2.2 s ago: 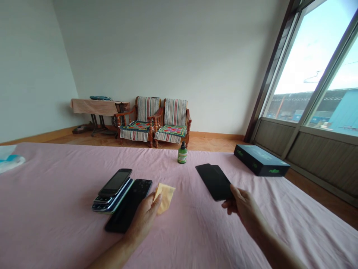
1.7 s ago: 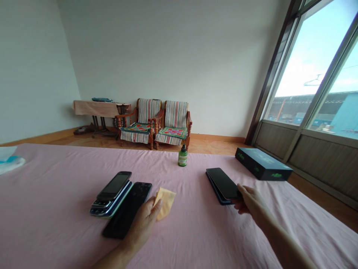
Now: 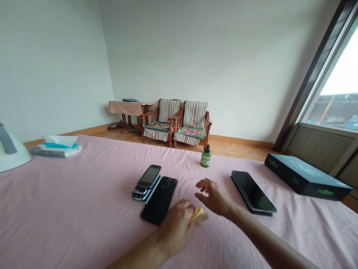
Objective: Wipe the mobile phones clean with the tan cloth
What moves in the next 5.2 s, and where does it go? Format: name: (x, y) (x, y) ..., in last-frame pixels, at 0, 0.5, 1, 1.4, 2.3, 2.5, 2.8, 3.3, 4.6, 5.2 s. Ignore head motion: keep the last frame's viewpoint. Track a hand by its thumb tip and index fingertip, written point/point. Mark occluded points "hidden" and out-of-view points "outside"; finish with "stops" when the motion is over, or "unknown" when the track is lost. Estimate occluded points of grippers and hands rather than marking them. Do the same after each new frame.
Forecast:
tan cloth: (199, 216) (171, 212) (158, 218) (175, 216) (167, 209) (176, 208) (182, 195) (194, 197) (192, 192) (189, 187)
black smartphone with smudged back: (161, 200) (161, 200) (167, 200) (172, 194) (178, 203) (188, 203) (197, 206) (196, 208) (196, 206) (196, 205)
left hand: (197, 214)/(199, 224) (168, 214)/(174, 215) (159, 216)/(160, 213) (176, 212)/(176, 210) (169, 204)/(168, 201) (177, 202)/(177, 200) (183, 191)/(183, 191) (187, 202)/(197, 200) (185, 193)/(192, 198) (185, 189)/(190, 192)
right hand: (197, 194)/(196, 189) (177, 183)/(177, 180) (178, 208)/(179, 203) (181, 196)/(180, 197) (182, 201)/(182, 204) (192, 204)/(196, 216) (213, 207)/(210, 213) (207, 230)/(202, 227) (212, 228)/(200, 223) (212, 229)/(200, 223)

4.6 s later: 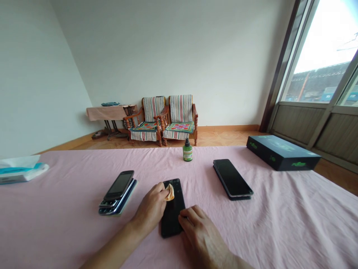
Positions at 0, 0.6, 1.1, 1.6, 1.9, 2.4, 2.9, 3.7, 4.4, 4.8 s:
tan cloth: (169, 193) (167, 188) (172, 186) (186, 187) (180, 184) (183, 183) (184, 200) (174, 225) (179, 197) (179, 188)
left hand: (161, 196)/(170, 200) (162, 191)/(169, 193) (167, 188)/(174, 190) (181, 187)/(184, 194) (178, 185)/(180, 192) (182, 184)/(182, 192) (187, 194)/(184, 201) (177, 223)/(183, 220) (177, 196)/(182, 195) (178, 190)/(182, 190)
right hand: (188, 228)/(176, 225) (188, 229)/(176, 226) (184, 235)/(177, 234) (184, 233)/(177, 237) (184, 233)/(177, 237) (183, 233)/(177, 236) (182, 233)/(178, 238) (182, 236)/(181, 245) (185, 234)/(181, 242) (186, 233)/(182, 242)

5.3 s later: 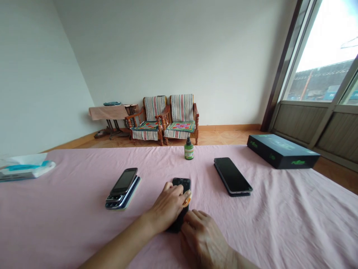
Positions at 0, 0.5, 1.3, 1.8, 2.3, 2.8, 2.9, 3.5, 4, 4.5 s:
tan cloth: (187, 200) (185, 212) (164, 233) (162, 231) (171, 196) (175, 180) (175, 182) (170, 223) (184, 242) (189, 250)
black smartphone with smudged back: (181, 209) (180, 196) (177, 205) stops
left hand: (188, 198)/(191, 199) (188, 210)/(192, 207) (161, 235)/(173, 223) (159, 231)/(171, 223) (168, 200)/(173, 205) (173, 182)/(175, 186) (172, 185)/(174, 189) (166, 225)/(174, 221) (177, 245)/(186, 240) (182, 251)/(189, 241)
right hand: (185, 231)/(184, 240) (189, 223)/(188, 233) (193, 220)/(181, 216) (194, 218)/(181, 216) stops

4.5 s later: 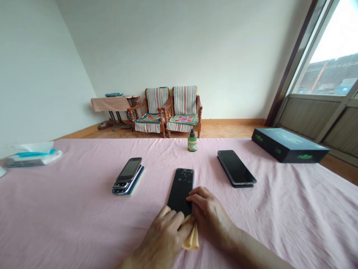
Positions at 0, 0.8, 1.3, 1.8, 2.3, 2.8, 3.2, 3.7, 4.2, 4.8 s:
tan cloth: (191, 234) (173, 179) (186, 169) (181, 192) (180, 169) (190, 177) (183, 205) (173, 195) (165, 185) (183, 179)
black smartphone with smudged back: (181, 193) (181, 193) (181, 193) (182, 196) (180, 193) (181, 195) (183, 192) (183, 192) (183, 189) (195, 178)
left hand: (185, 234)/(192, 226) (174, 180)/(174, 190) (186, 170)/(188, 174) (182, 194)/(187, 195) (179, 169)/(182, 174) (189, 178)/(193, 181) (184, 206)/(189, 208) (177, 196)/(177, 192) (174, 181)/(174, 180) (186, 176)/(187, 176)
right hand: (198, 204)/(185, 202) (198, 203)/(185, 201) (198, 203)/(185, 200) (196, 203)/(185, 203) (197, 204)/(185, 202) (197, 204)/(186, 205) (198, 204)/(188, 205) (196, 209)/(186, 203) (187, 213)/(189, 203) (202, 193)/(197, 188)

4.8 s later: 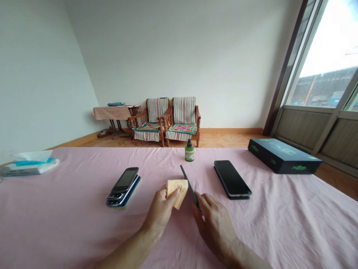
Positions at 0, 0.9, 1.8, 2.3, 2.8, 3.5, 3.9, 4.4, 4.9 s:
tan cloth: (178, 191) (172, 170) (181, 179) (175, 173) (179, 178) (183, 184) (181, 182) (171, 177) (164, 188)
black smartphone with smudged back: (191, 190) (186, 189) (185, 188) (183, 186) (185, 188) (184, 192) (188, 191) (183, 196) (181, 195)
left hand: (181, 188)/(183, 187) (167, 174)/(174, 167) (176, 180)/(186, 174) (170, 177)/(178, 172) (175, 181)/(184, 175) (179, 185)/(187, 180) (176, 184)/(185, 176) (165, 181)/(175, 173) (160, 194)/(168, 186)
right hand: (198, 205)/(192, 200) (200, 198)/(196, 188) (202, 208)/(188, 195) (204, 209)/(188, 195) (202, 208)/(191, 194) (200, 208)/(190, 195) (200, 200)/(197, 194) (203, 192)/(200, 188) (205, 194)/(200, 184)

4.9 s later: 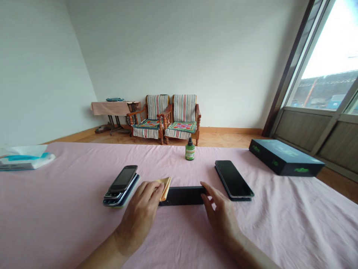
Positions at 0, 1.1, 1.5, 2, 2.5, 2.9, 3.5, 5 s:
tan cloth: (164, 188) (195, 186) (166, 183) (159, 178) (158, 188) (166, 180) (157, 191) (156, 198)
black smartphone with smudged back: (182, 196) (172, 194) (180, 195) (183, 189) (186, 189) (184, 193) (184, 188) (184, 190)
left hand: (160, 195)/(168, 186) (196, 194)/(202, 186) (162, 190)/(170, 181) (158, 183)/(162, 183) (162, 189)/(164, 198) (162, 188)/(167, 178) (161, 186)/(160, 190) (161, 194)/(157, 204)
right hand: (206, 195)/(201, 184) (208, 196)/(200, 190) (207, 196)/(201, 189) (208, 193)/(205, 189) stops

